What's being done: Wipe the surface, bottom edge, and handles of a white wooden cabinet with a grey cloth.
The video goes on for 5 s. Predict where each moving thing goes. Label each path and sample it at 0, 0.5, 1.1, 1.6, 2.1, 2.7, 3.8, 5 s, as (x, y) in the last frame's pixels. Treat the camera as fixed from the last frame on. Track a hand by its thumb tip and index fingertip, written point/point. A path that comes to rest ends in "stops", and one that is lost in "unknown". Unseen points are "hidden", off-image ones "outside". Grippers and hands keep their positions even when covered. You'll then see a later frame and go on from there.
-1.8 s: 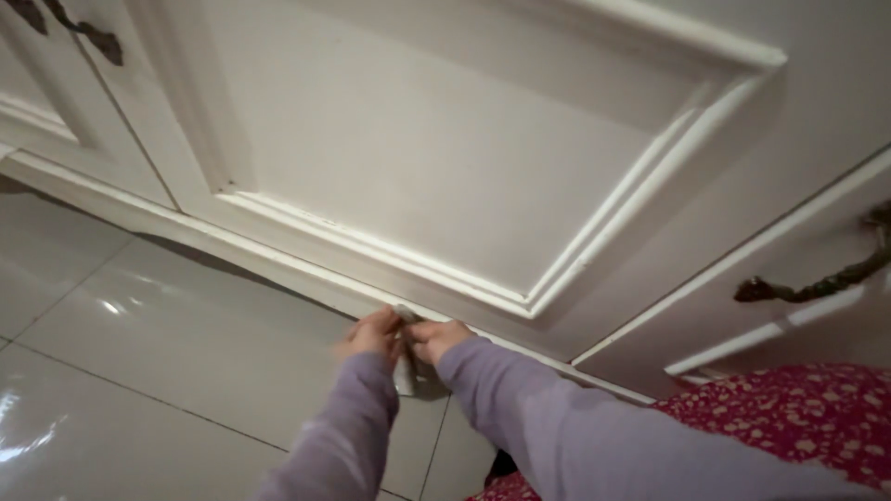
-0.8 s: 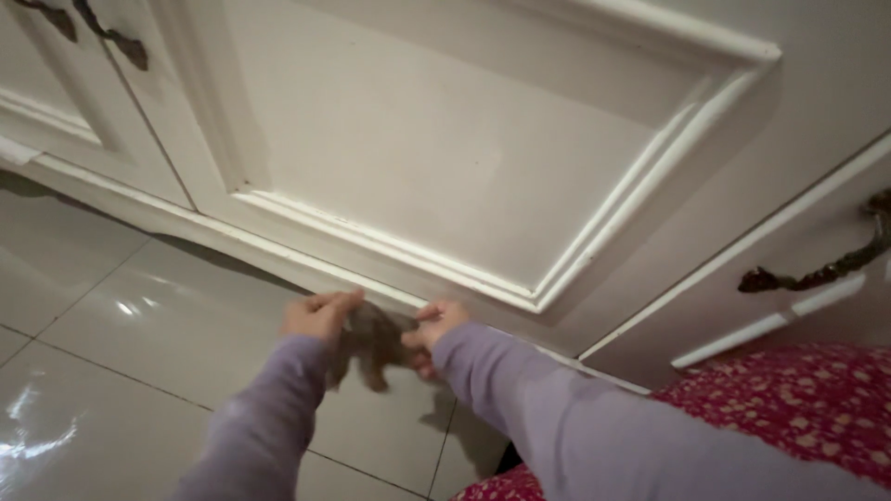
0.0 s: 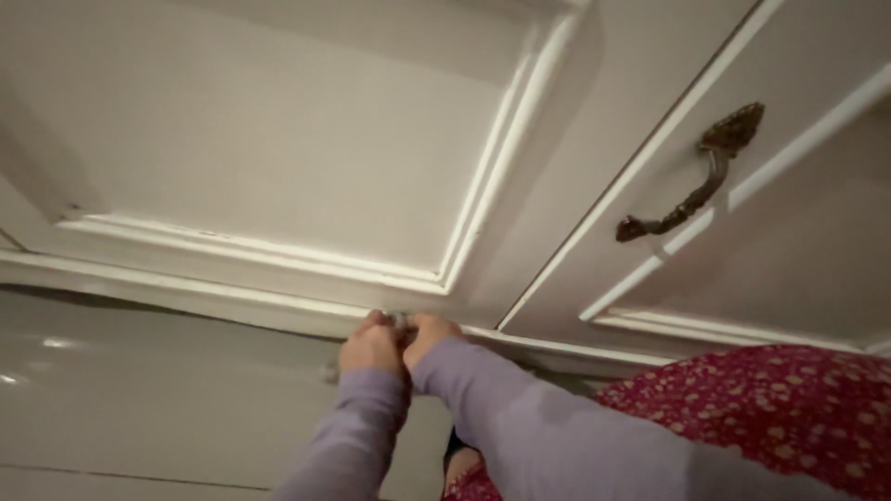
grey cloth: (398, 327) (394, 325) (462, 337) (460, 350) (442, 333) (493, 333) (436, 329) (589, 260)
left hand: (393, 339)/(395, 325) (392, 335)/(391, 331) (470, 332)/(443, 326) (485, 341)/(455, 340) (463, 345)/(453, 327) (504, 342)/(493, 332) (451, 380)/(438, 348) (575, 211)/(570, 211)
right hand: (407, 344)/(399, 322) (428, 350)/(419, 323) (484, 346)/(476, 321) (474, 351)/(470, 331) (476, 355)/(473, 329) (496, 329)/(496, 329) (431, 327)/(440, 331) (597, 254)/(621, 212)

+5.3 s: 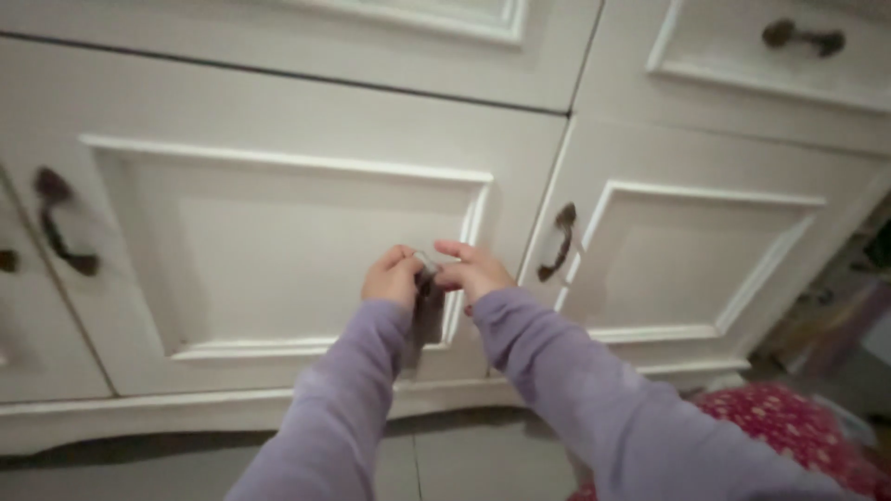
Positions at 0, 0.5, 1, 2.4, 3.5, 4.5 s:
grey cloth: (425, 299) (459, 278) (454, 176) (462, 227) (463, 233) (441, 206)
left hand: (416, 262)/(419, 263) (434, 206)/(415, 195) (409, 210)/(399, 164) (414, 217)/(400, 165) (407, 228)/(403, 160) (360, 233)/(336, 130)
right hand: (445, 276)/(440, 246) (477, 188)/(480, 192) (436, 218)/(431, 174) (465, 190)/(483, 166) (467, 182)/(478, 184) (435, 191)/(462, 157)

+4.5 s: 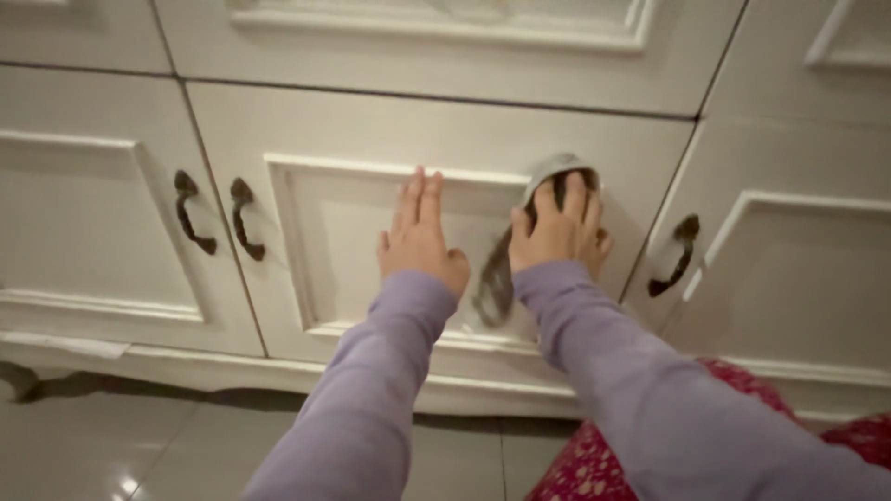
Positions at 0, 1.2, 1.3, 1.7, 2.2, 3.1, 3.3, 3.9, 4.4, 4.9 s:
grey cloth: (522, 230) (306, 154) (270, 177) (278, 243) (284, 209) (395, 90) (356, 31) (323, 26) (326, 27) (319, 29)
left hand: (449, 255)/(431, 170) (332, 253)/(285, 213) (302, 266)/(264, 240) (295, 282)/(266, 258) (318, 271)/(290, 256) (378, 106)/(337, 79) (344, 50)/(321, 43) (341, 51)/(313, 20) (339, 52)/(317, 27) (316, 48)/(304, 24)
right hand: (516, 217)/(542, 185) (284, 199)/(279, 175) (264, 214)/(258, 188) (335, 212)/(313, 195) (282, 186)/(256, 157) (443, 116)/(434, 35) (402, 70)/outside (369, 71)/(378, 14) (363, 53)/(381, 19) (375, 58)/(373, 22)

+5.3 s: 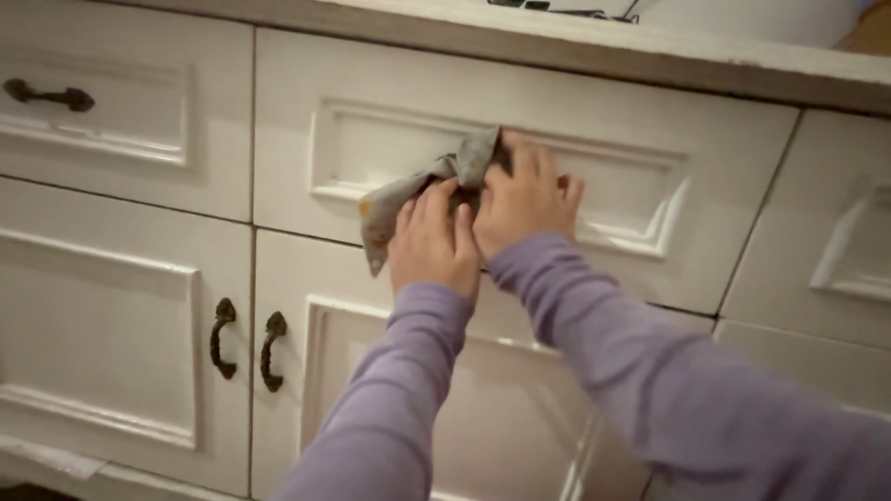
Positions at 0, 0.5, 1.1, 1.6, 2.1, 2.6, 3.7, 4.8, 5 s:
grey cloth: (439, 174) (437, 186) (373, 183) (337, 188) (403, 194) (371, 182) (378, 181) (581, 218) (570, 197)
left hand: (461, 206)/(447, 180) (466, 224)/(446, 193) (433, 241)/(410, 197) (384, 272)/(351, 204) (423, 273)/(408, 204) (412, 268)/(382, 198) (401, 271)/(380, 201) (601, 282)/(587, 228) (578, 269)/(567, 213)
right hand: (483, 196)/(488, 179) (510, 170)/(502, 166) (398, 183)/(423, 159) (363, 191)/(372, 150) (454, 207)/(465, 198) (396, 180)/(415, 175) (409, 195)/(421, 186) (621, 248)/(628, 225) (598, 224)/(606, 191)

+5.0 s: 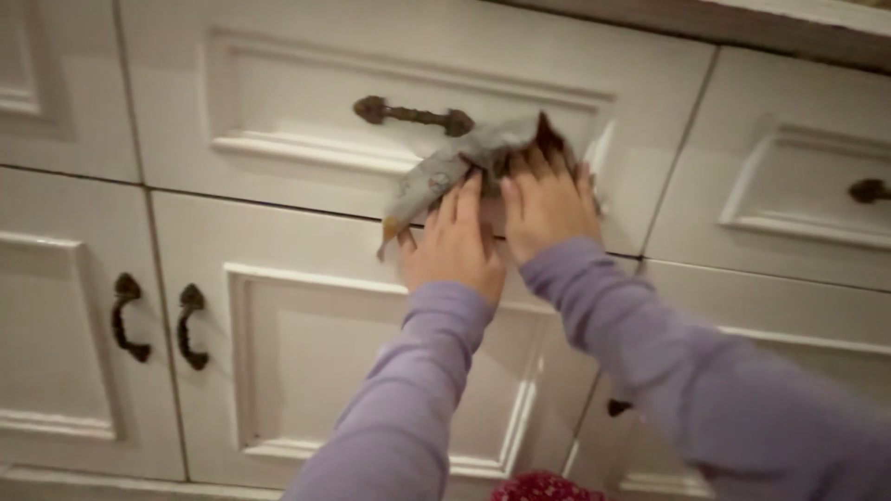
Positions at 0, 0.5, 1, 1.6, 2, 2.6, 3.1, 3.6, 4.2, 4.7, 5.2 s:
grey cloth: (476, 156) (463, 153) (483, 161) (539, 223) (539, 166) (548, 152) (536, 82) (418, 63) (435, 79) (517, 14) (502, 28)
white wooden drawer with bronze handle: (412, 116) (412, 116) (412, 116) (412, 116) (412, 116) (412, 116) (412, 116) (412, 116) (378, 103) (363, 123) (368, 108)
left hand: (487, 232)/(474, 173) (477, 243)/(460, 171) (488, 219)/(482, 171) (547, 273)/(547, 235) (548, 213)/(541, 170) (552, 203)/(541, 164) (530, 151)/(528, 99) (415, 150)/(402, 102) (434, 116)/(397, 97) (508, 37)/(489, 35) (488, 44)/(467, 20)
right hand: (505, 184)/(513, 149) (494, 177)/(497, 154) (515, 186)/(524, 144) (562, 265)/(566, 250) (570, 196)/(578, 163) (572, 195)/(585, 163) (563, 89)/(609, 44) (436, 88)/(430, 40) (475, 88)/(502, 69) (570, 26)/outside (553, 1)/outside

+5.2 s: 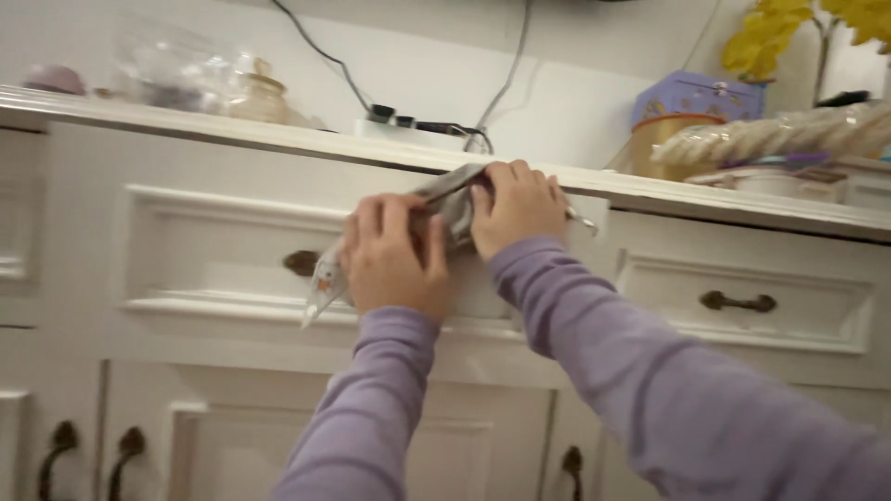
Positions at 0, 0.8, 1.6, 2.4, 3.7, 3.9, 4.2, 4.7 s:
grey cloth: (445, 206) (131, 223) (111, 221) outside (53, 340) (58, 327) (50, 265) (69, 364)
white wooden drawer with bronze handle: (348, 264) (373, 254) (377, 256) (360, 240) (369, 243) (347, 243) stops
left hand: (436, 221)/(421, 207) (67, 213)/outside outside/(56, 283) outside/(15, 227) outside/(30, 272) outside outside outside/(7, 270)
right hand: (479, 186)/(490, 175) (124, 137)/(135, 104) (111, 223)/(98, 173) (8, 177)/outside (65, 377)/(21, 310) (83, 328)/(59, 284) (82, 208)/(46, 146) (87, 352)/(72, 310)

